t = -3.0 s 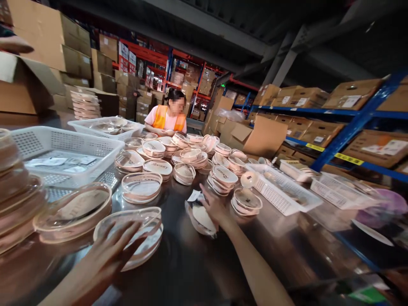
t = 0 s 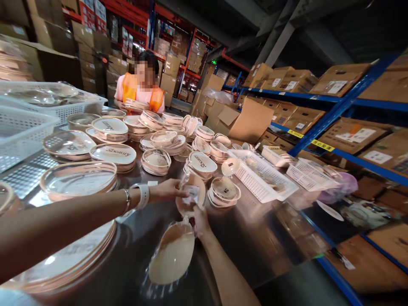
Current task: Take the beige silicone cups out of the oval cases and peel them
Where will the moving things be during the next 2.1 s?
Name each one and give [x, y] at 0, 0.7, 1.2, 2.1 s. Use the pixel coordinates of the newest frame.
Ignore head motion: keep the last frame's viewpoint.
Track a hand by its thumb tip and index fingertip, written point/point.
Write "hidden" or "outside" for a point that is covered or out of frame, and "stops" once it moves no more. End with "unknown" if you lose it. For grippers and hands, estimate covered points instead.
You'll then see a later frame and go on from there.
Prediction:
clear oval case with pink rim: [67, 251] [67, 251] [77, 235] [75, 263]
beige silicone cup in clear film: [191, 194] [169, 182] [180, 208] hidden
beige silicone cup in clear film: [171, 253] [182, 200] [176, 219] hidden
left hand: [187, 191]/[186, 190] [172, 182]/[174, 182] [57, 276]/[86, 246] outside/[29, 276]
right hand: [190, 197]/[187, 195] [181, 213]/[179, 212] [188, 216]/[184, 206] [88, 257]/[78, 270]

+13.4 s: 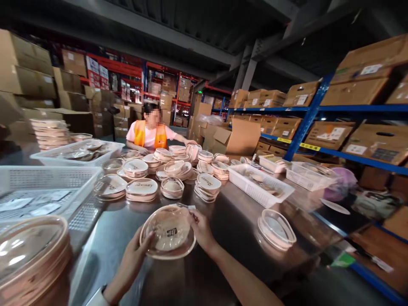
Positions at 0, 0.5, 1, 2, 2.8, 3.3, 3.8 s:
clear oval case with pink rim: [168, 231] [155, 218] [145, 215] [150, 226] [151, 220] [154, 225] [157, 230]
beige silicone cup in clear film: [170, 230] [157, 215] [146, 211] [151, 224] hidden hidden [159, 227]
left hand: [155, 229]/[155, 222] [138, 212]/[141, 208] [127, 210]/[131, 207] [131, 216]/[137, 211] [142, 226]/[135, 214] [141, 228]/[139, 212] [145, 226]/[147, 218]
right hand: [187, 215]/[184, 215] [174, 201]/[174, 204] [170, 211]/[164, 209] [169, 219]/[163, 217] [173, 216]/[170, 211] [173, 219]/[167, 214] [180, 204]/[174, 206]

